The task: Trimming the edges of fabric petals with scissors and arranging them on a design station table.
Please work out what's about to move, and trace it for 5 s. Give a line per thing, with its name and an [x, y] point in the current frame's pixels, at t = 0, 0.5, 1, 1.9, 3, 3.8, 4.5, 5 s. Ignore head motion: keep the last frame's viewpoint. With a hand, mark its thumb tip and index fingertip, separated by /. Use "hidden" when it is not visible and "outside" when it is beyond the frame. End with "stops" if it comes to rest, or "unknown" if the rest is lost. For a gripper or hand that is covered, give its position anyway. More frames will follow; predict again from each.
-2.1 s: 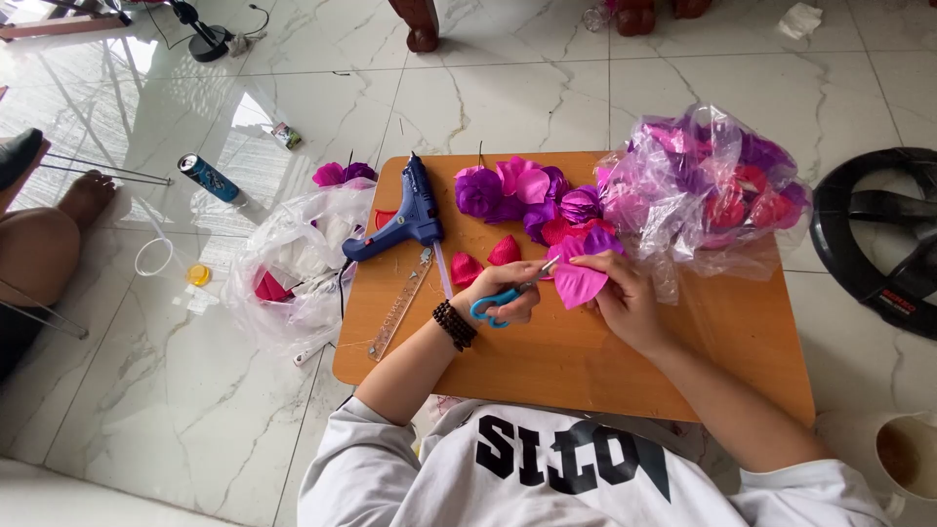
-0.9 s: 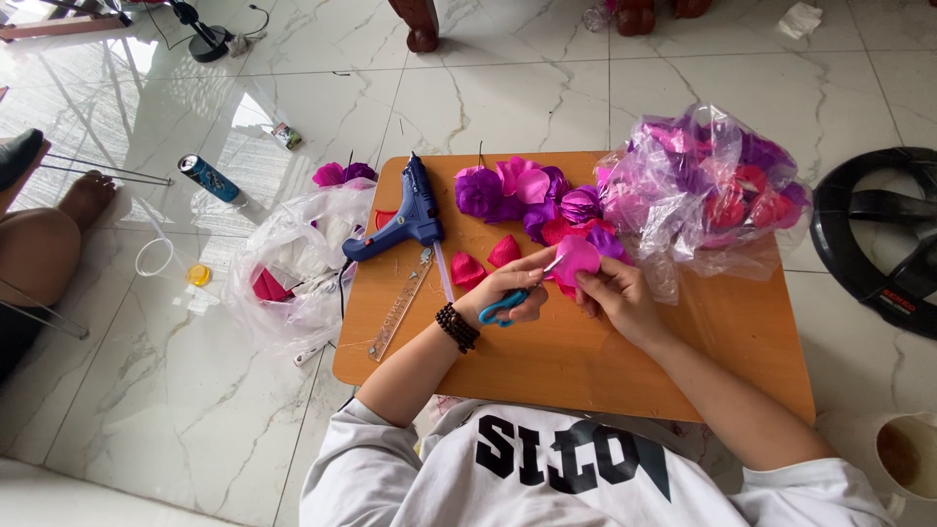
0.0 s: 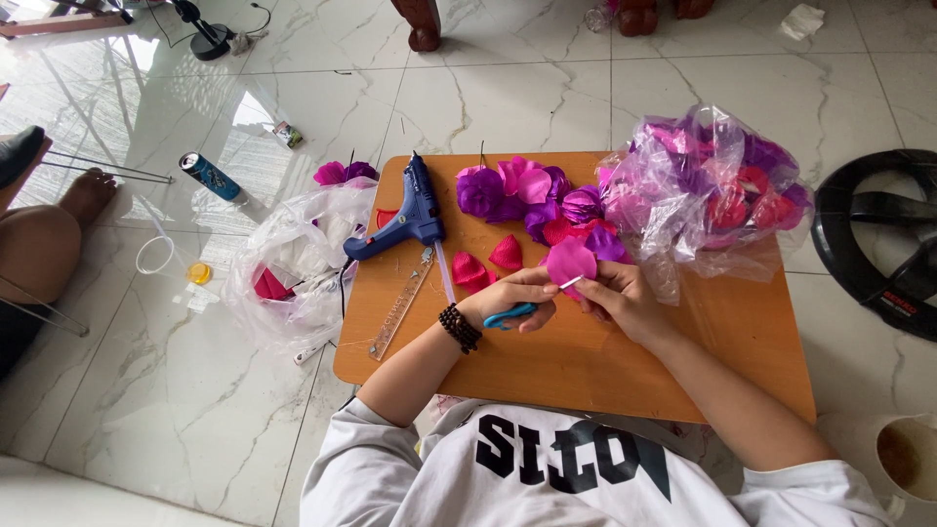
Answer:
blue-handled scissors: [529, 305] [508, 270] [488, 259] hidden [472, 169] [474, 217] [480, 258] [495, 249]
pink fabric petal: [570, 265] [582, 254] [596, 255] stops
left hand: [551, 289]/[582, 272] [521, 241]/[542, 209] [506, 229]/[519, 213] [520, 223]/[512, 219] [474, 186]/[466, 179] [495, 218]/[499, 215] [512, 272]/[497, 263] [512, 255]/[502, 242]
right hand: [577, 282]/[584, 296] [583, 266]/[592, 293] [603, 269]/[607, 295] [544, 330]/[570, 345] stops

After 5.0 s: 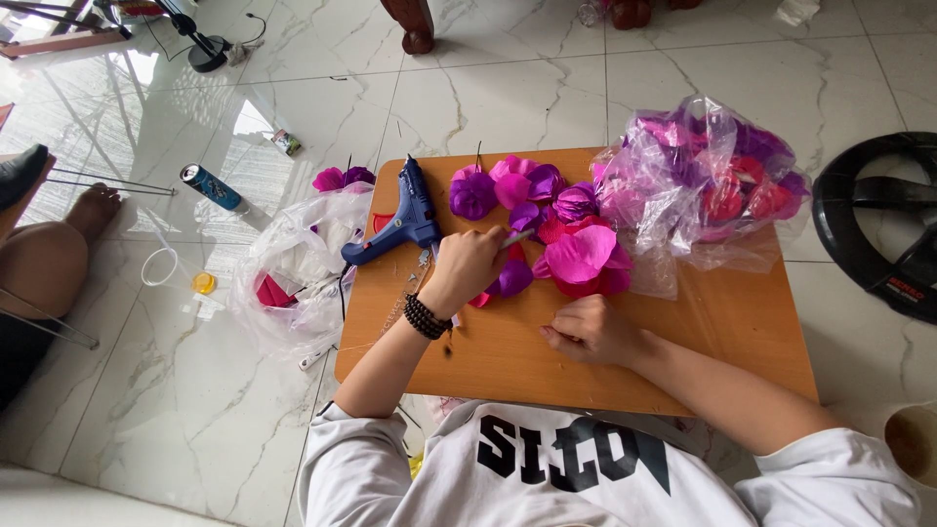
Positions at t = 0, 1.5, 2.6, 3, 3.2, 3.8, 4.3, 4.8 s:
blue-handled scissors: [490, 249] [537, 297] [526, 240] [525, 284] [526, 288] [536, 309] [538, 288] [525, 301]
purple fabric petal: hidden [581, 257] [559, 226] [577, 240] [587, 243] [571, 278] [574, 261] [568, 269]
purple fabric petal: [512, 274] [491, 255] stops
left hand: [507, 254]/[497, 242] [564, 268]/[583, 273] [527, 234]/[551, 207] [535, 270]/[563, 255] [536, 272]/[563, 253] [551, 298]/[579, 279] [552, 276]/[577, 257] [536, 292]/[565, 260]
right hand: [541, 326]/[571, 341] [577, 276]/[592, 250] [574, 240]/[579, 247] [585, 254]/[582, 257] [593, 257]/[592, 260] [575, 298]/[577, 308] [574, 276]/[571, 289] [572, 280]/[571, 295]

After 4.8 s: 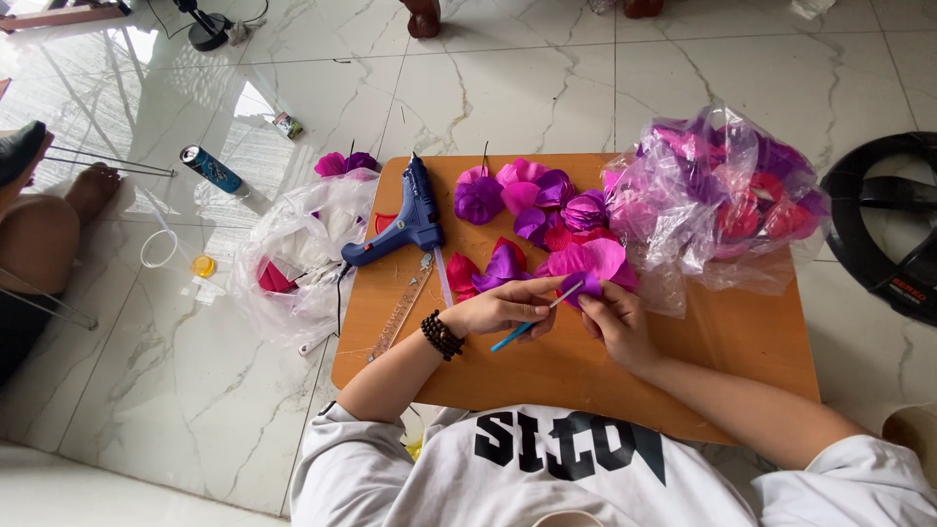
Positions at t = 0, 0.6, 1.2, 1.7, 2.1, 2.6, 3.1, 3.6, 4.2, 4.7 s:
blue-handled scissors: [534, 319] [537, 315] [531, 313] [521, 306] [526, 303] [526, 307] [516, 303] [503, 280] [500, 277] [490, 271]
purple fabric petal: [580, 287] [579, 285] [576, 282] [573, 273] [567, 279] [563, 279] [561, 267] [563, 268] [585, 254] [566, 271]
left hand: [546, 311]/[578, 279] [552, 305]/[578, 275] [547, 302]/[574, 272] [537, 297]/[566, 257] [543, 288]/[569, 259] [543, 298]/[572, 275] [528, 294]/[561, 250] [514, 270]/[543, 234] [510, 262]/[534, 226] [499, 252]/[521, 220]
right hand: [582, 297]/[581, 312] [582, 295]/[579, 312] [578, 294]/[582, 308] [584, 281]/[580, 297] [576, 286]/[574, 303] [571, 293]/[570, 306] [575, 285]/[572, 300] [577, 290]/[573, 302] [595, 274]/[589, 286] [615, 264]/[611, 288]

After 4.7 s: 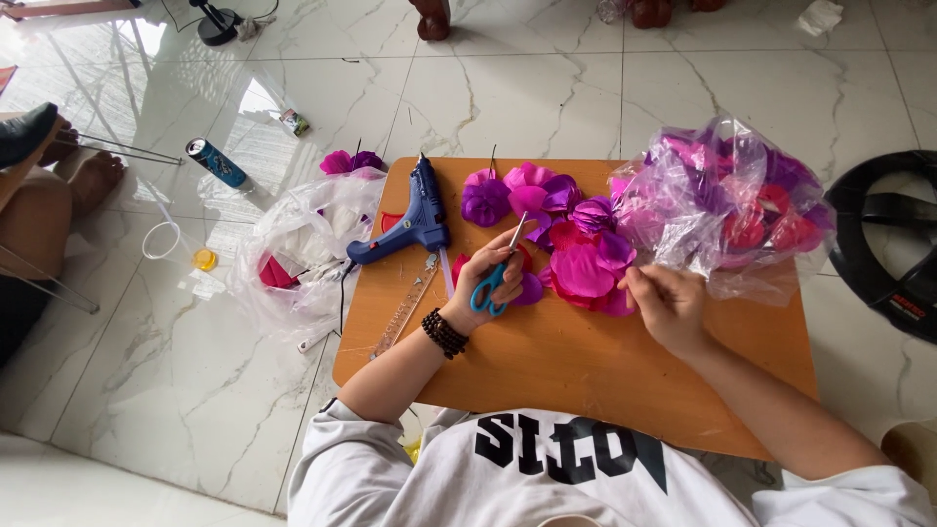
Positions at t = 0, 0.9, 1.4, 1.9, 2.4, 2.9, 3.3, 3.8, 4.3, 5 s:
blue-handled scissors: [498, 272] [489, 264] [507, 287] [522, 310] [519, 304] [527, 302] [531, 316] [525, 311] [509, 286] [519, 321]
purple fabric petal: [537, 227] [527, 231] [555, 238] [569, 265] [579, 276] [574, 280] [570, 277] [565, 275] [571, 274] [573, 312]
left hand: [508, 253]/[531, 223] [491, 243]/[510, 215] [517, 272]/[543, 234] [535, 301]/[571, 270] [537, 295]/[567, 248] [543, 287]/[570, 256] [550, 307]/[582, 281] [542, 300]/[575, 270] [523, 273]/[549, 234] [536, 316]/[575, 307]
right hand: [624, 269]/[619, 293] [536, 234]/[529, 228] [578, 249]/[572, 248] [574, 285]/[571, 288] [585, 295]/[584, 308] [585, 296]/[583, 307] [578, 299]/[582, 312] [581, 291]/[581, 307] [580, 292]/[577, 302] [589, 299]/[574, 285]

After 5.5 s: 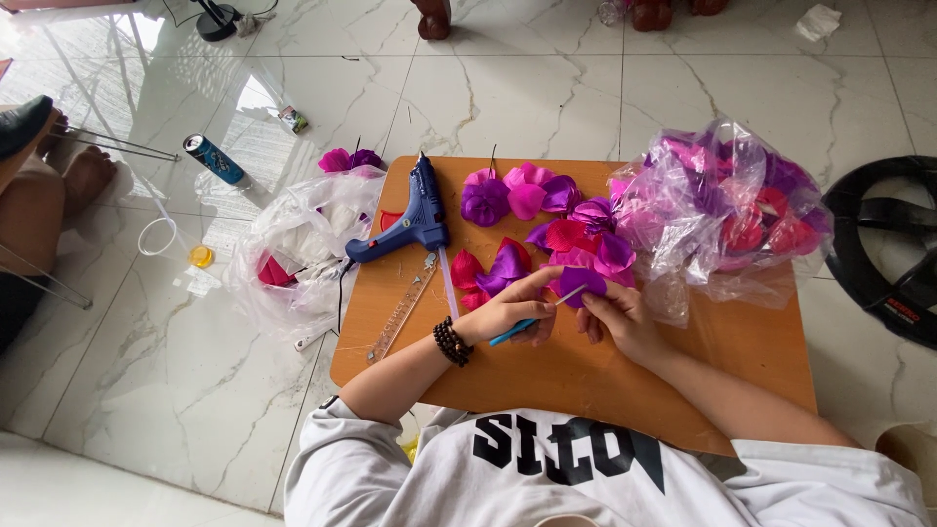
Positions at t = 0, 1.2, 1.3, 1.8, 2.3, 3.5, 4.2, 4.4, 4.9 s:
blue-handled scissors: [534, 318] [532, 316] [531, 314] [502, 282] [501, 249] [500, 247] [498, 247] [502, 259] [557, 305]
purple fabric petal: [581, 284] [575, 293] [574, 291] [595, 266] [573, 263] stops
purple fabric petal: [504, 266] [504, 266] [504, 266] [507, 270] [510, 273] [511, 275] [516, 273] [521, 274] [589, 290]
left hand: [552, 307]/[579, 274] [550, 305]/[583, 274] [548, 303]/[581, 278] [514, 261]/[546, 235] [510, 260]/[504, 245] [511, 253]/[502, 249] [512, 251]/[507, 246] [528, 255]/[517, 264] [585, 302]/[594, 269]
right hand: [584, 296]/[576, 312] [584, 295]/[582, 325] [583, 298]/[582, 328] [615, 265]/[601, 302] [574, 319]/[560, 300] [566, 323]/[555, 321] [567, 321]/[557, 320] [569, 319]/[557, 305] [572, 322]/[578, 282]

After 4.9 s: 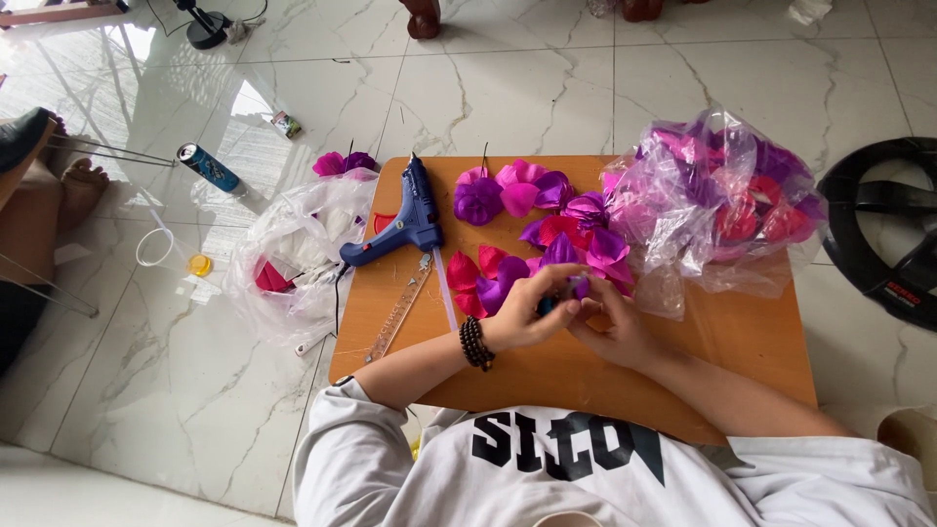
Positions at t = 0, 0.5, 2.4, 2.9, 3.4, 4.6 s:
blue-handled scissors: [548, 303] [528, 291] [524, 280] [525, 284] [526, 284] [535, 303]
purple fabric petal: [577, 287] [573, 278] [554, 258] [554, 257] [555, 256] [569, 267]
purple fabric petal: hidden [572, 291] [580, 325] stops
left hand: [575, 299]/[584, 265] [564, 287]/[552, 276] [549, 271]/[540, 269] [550, 275]/[541, 273] [553, 272]/[544, 271] [554, 279]/[581, 270]
right hand: [564, 319]/[568, 279] [575, 292]/[572, 282] [815, 410]/[854, 393] unknown

